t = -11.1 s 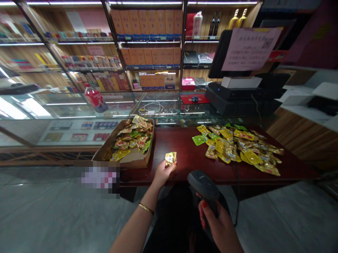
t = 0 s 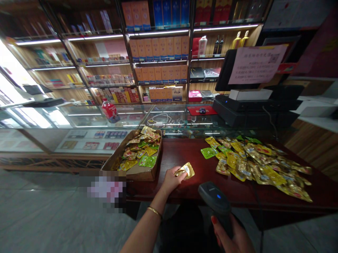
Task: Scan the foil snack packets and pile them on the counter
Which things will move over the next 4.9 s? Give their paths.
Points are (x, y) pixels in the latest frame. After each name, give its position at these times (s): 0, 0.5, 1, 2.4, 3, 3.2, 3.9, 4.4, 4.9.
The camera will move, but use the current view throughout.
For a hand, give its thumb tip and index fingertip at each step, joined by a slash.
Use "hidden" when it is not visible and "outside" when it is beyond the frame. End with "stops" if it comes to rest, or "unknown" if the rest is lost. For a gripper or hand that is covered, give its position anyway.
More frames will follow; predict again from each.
black handheld barcode scanner: hidden (212, 198) (208, 198) (214, 215) (210, 207) (209, 206) (214, 211) (218, 216) (215, 208)
gold foil snack packet: (186, 171) (186, 174) (186, 176) (185, 189) stops
left hand: (185, 174)/(185, 174) (185, 176)/(184, 179) (184, 176)/(184, 180) (182, 182)/(184, 185) stops

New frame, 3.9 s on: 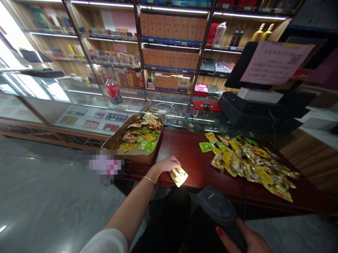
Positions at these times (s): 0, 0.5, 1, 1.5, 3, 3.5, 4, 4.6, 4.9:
black handheld barcode scanner: (203, 197) (207, 201) (205, 195) (208, 196) hidden hidden (204, 197) (202, 203) (205, 202)
gold foil snack packet: (178, 176) (179, 176) (178, 176) (179, 176) (179, 176) (179, 173) (180, 175) (180, 172) (182, 165)
left hand: (179, 169)/(179, 172) (179, 169)/(178, 172) (179, 169)/(177, 172) (178, 169)/(178, 172) (178, 168)/(178, 171) (179, 166)/(177, 170) (180, 167)/(177, 170) (180, 165)/(177, 169) (179, 163)/(180, 164)

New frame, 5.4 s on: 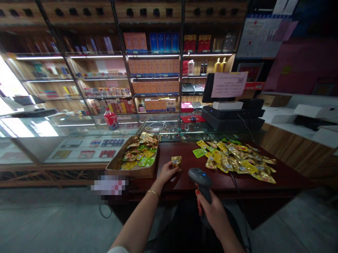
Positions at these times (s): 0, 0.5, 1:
black handheld barcode scanner: (200, 178) (194, 174) (195, 174)
left hand: (180, 169)/(178, 163) (181, 170)/(180, 165) (178, 166)/(177, 172)
right hand: (196, 190)/(196, 194) (191, 181)/(192, 194) (193, 182)/(193, 190)

